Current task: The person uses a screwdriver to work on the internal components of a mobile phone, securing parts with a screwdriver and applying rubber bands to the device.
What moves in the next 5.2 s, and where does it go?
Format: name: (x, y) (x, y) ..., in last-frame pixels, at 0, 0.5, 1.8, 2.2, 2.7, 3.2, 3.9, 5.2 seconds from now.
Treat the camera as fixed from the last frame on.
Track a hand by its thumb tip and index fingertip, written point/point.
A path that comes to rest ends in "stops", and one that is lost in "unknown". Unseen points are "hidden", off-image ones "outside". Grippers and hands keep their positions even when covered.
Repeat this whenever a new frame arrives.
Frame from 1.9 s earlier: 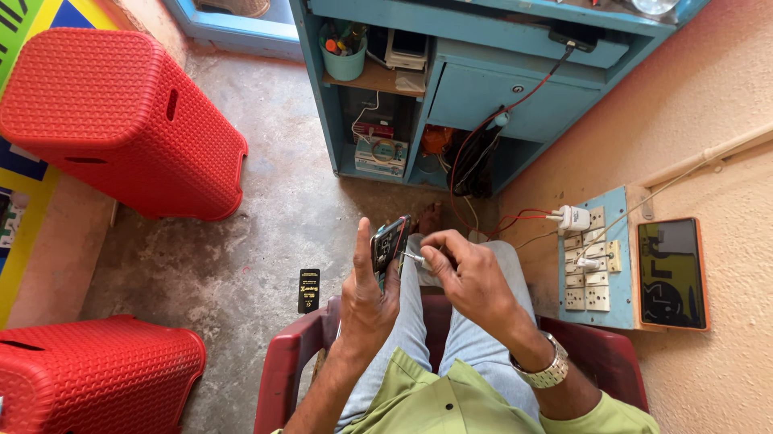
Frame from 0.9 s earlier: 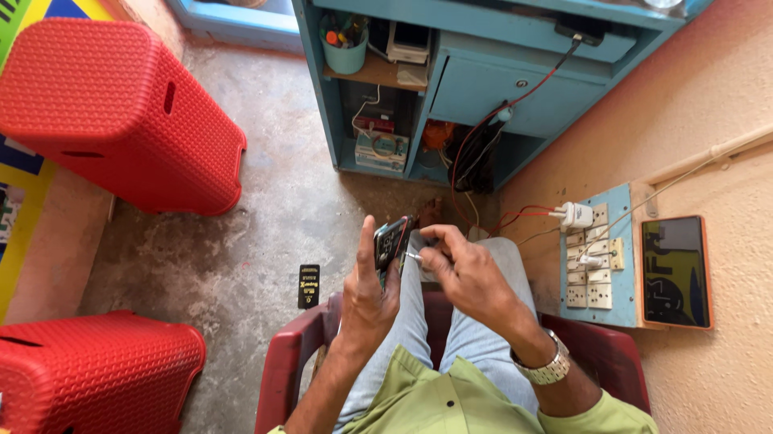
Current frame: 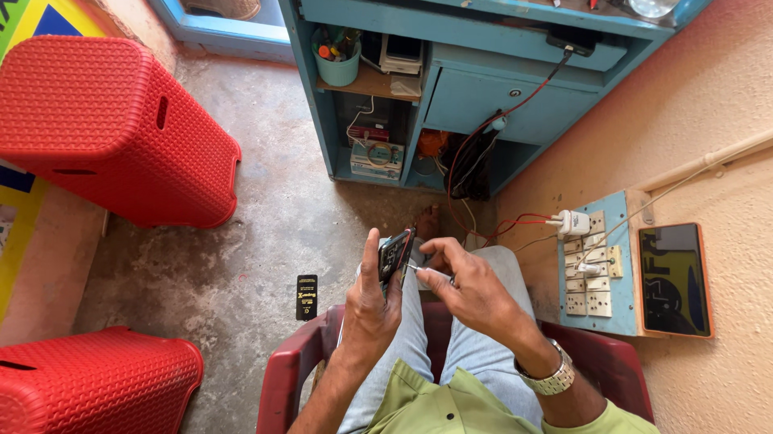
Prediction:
opened smartphone with rubber bands: (395, 259) (392, 289) (392, 274) (396, 260) (406, 268) (404, 272) (405, 275) (402, 259)
small silver precision screwdriver: (430, 274) (492, 184) outside (465, 125) (434, 259) (441, 266) (444, 267) (426, 269)
left hand: (398, 275)/(368, 232) (392, 270)/(369, 226) (391, 254)/(395, 244) (396, 249)/(401, 238) (406, 256)/(414, 249) (411, 260)/(413, 257) (409, 260)/(415, 255) (404, 265)/(367, 213)
right hand: (420, 273)/(425, 248) (484, 195)/(487, 186) outside (467, 133)/(469, 126) (441, 257)/(435, 257) (431, 270)/(435, 258) (430, 275)/(436, 259) (417, 271)/(423, 256)

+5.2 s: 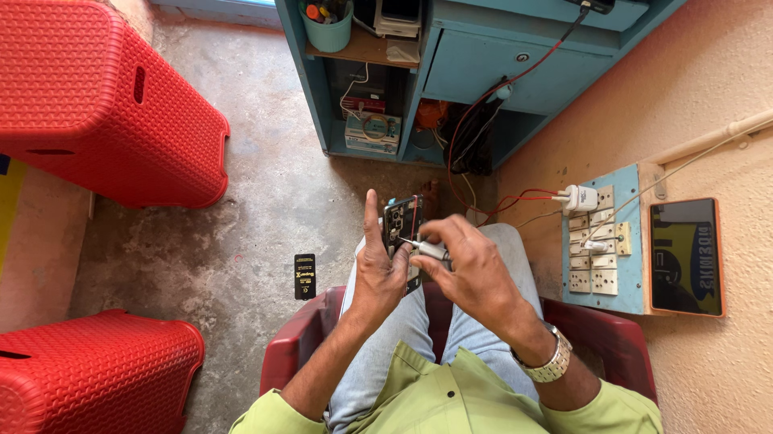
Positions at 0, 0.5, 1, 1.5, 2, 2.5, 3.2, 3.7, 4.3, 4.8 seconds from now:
opened smartphone with rubber bands: (403, 239) (402, 242) (400, 240) (401, 240) (403, 238) (403, 237) (408, 245) (405, 246) (401, 250) (409, 258)
small silver precision screwdriver: (430, 250) (420, 247) (427, 250) (421, 247) (428, 248) (420, 246) (510, 158) outside outside (448, 209)
left hand: (406, 245)/(365, 190) (400, 249)/(366, 195) (400, 247)/(366, 192) (402, 247)/(368, 194) (400, 247)/(368, 192) (402, 246)/(369, 193) (411, 237)/(373, 187) (405, 233)/(388, 199) (402, 235)/(382, 203) (402, 234)/(382, 194)
right hand: (420, 251)/(426, 236) (416, 247)/(423, 237) (417, 251)/(423, 229) (416, 250)/(425, 222) (416, 246)/(426, 226) (416, 245)/(422, 227) (515, 165)/(515, 156) outside outside (463, 216)/(460, 203)

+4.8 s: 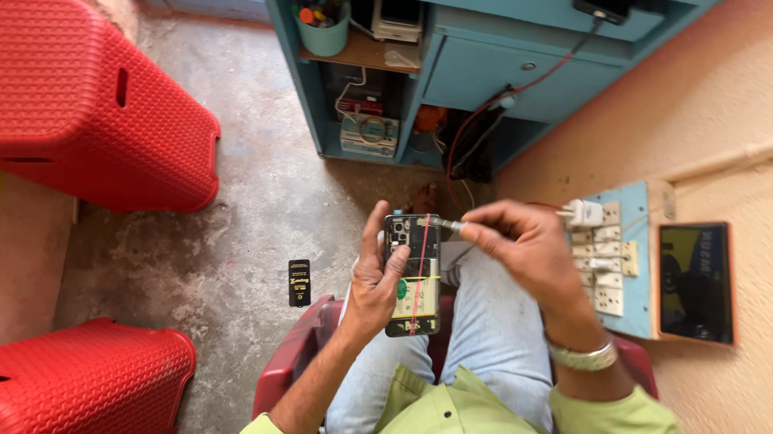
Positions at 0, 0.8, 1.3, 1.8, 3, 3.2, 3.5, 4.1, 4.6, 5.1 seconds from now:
small silver precision screwdriver: (454, 225) (452, 263) (452, 261) (453, 262) (458, 259) (458, 260) (455, 263) stops
left hand: (405, 250)/(384, 208) (421, 259)/(428, 254) (425, 262)/(431, 250) (423, 257)/(429, 252) (413, 245)/(418, 243) (411, 248)/(417, 243) (407, 247)/(410, 243) (409, 251)/(411, 243) (415, 255)/(415, 246) (419, 257)/(420, 248)
right hand: (470, 234)/(467, 220) (462, 265)/(454, 257) (461, 263)/(454, 258) (461, 265)/(456, 257) (449, 268)/(452, 243) (447, 267)/(452, 249) (447, 268)/(451, 250) (446, 272)/(449, 253) (447, 273)/(452, 254) (452, 271)/(455, 254)

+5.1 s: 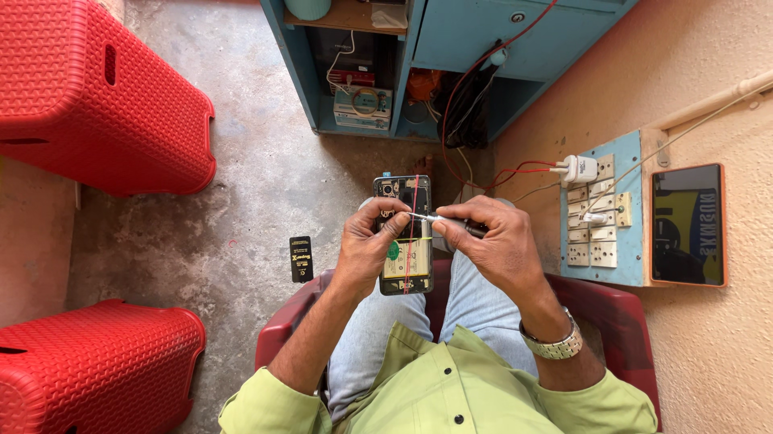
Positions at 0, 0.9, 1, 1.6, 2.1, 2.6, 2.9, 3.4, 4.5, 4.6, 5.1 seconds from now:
opened smartphone with rubber bands: (405, 234) (383, 213) (382, 214) (381, 210) (378, 205) (374, 205) (374, 204) (373, 207) stops
small silver precision screwdriver: (446, 222) (430, 260) (429, 261) (416, 252) (413, 251) (414, 253) (417, 254) (406, 250) (412, 253) (403, 250) (400, 249)
left hand: (407, 218)/(408, 210) (387, 204)/(381, 182) (388, 204)/(382, 182) (387, 205)/(382, 182) (381, 204)/(379, 178) (379, 204)/(376, 177) (379, 203)/(373, 175) (377, 204)/(370, 173) (372, 203)/(363, 170) stops
right hand: (438, 227)/(441, 211) (428, 267)/(431, 251) (426, 267)/(429, 251) (414, 261)/(425, 255) (410, 254)/(424, 251) (409, 255)/(417, 244) (411, 261)/(417, 246) (404, 248)/(415, 245) (403, 261)/(409, 241) (401, 250)/(409, 246) (400, 250)/(407, 243)

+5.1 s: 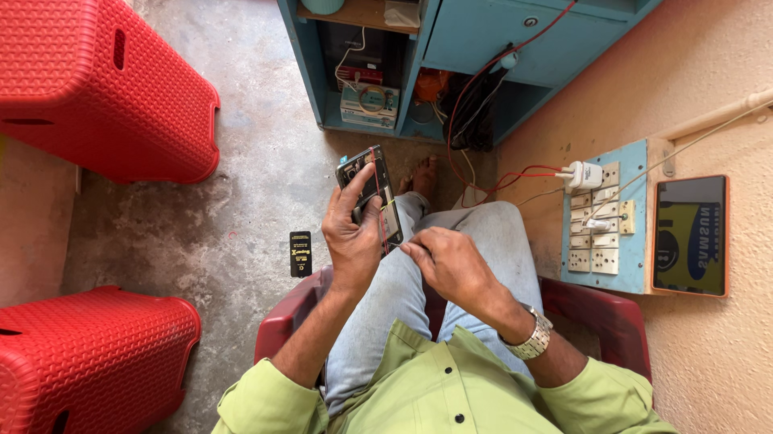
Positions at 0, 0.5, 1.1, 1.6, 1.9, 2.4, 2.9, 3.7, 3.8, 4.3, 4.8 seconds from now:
opened smartphone with rubber bands: (374, 201) (373, 210) (380, 222) (378, 226) (375, 223) (372, 225) (370, 224) (394, 232) (399, 237) stops
small silver precision screwdriver: (403, 247) (425, 254) outside outside outside outside outside (425, 209) (428, 222) (442, 229) (448, 233)
left hand: (379, 201)/(372, 166) (374, 201)/(364, 166) (382, 211)/(373, 179) (381, 216)/(369, 186) (378, 213)/(364, 183) (374, 212)/(362, 184) (373, 211)/(360, 183) (389, 214)/(399, 211) (394, 219)/(403, 217) (407, 224)/(412, 224) (400, 221)/(407, 219)
right hand: (403, 248)/(410, 241) (411, 260)/(421, 244) outside outside outside outside outside (403, 208)/(405, 198) (408, 217)/(409, 207) (423, 236)/(432, 216) (440, 240)/(442, 218)

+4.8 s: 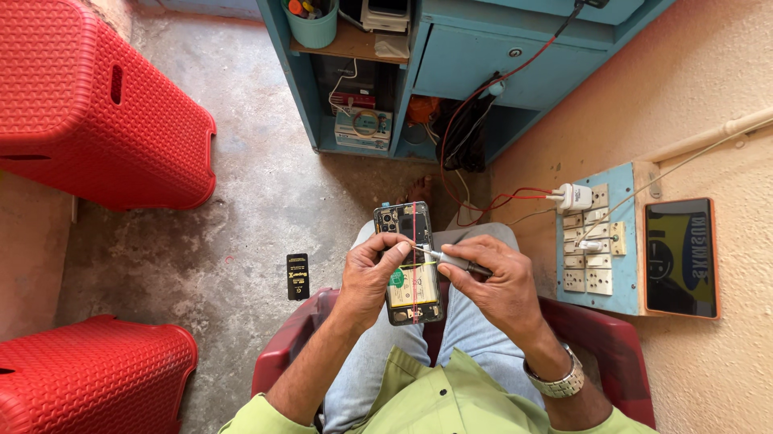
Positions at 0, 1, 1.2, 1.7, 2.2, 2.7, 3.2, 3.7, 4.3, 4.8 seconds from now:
opened smartphone with rubber bands: (408, 263) (405, 258) (405, 256) (405, 255) (400, 242) (396, 233) (392, 226) stops
small silver precision screwdriver: (453, 260) (464, 240) (446, 234) (437, 230) (434, 231) (429, 226) stops
left hand: (404, 247)/(410, 246) (407, 253)/(417, 245) (407, 255)/(418, 248) (406, 256)/(419, 248) (396, 262)/(413, 245) (393, 260)/(410, 242) (389, 255)/(409, 238) stops
right hand: (445, 268)/(446, 245) (455, 243)/(462, 225) (439, 236)/(444, 218) (429, 232)/(434, 214) (425, 228)/(431, 217) (424, 228)/(429, 213) (422, 221)/(428, 198) (422, 220)/(427, 201) (416, 226)/(426, 211) (411, 227)/(427, 221)

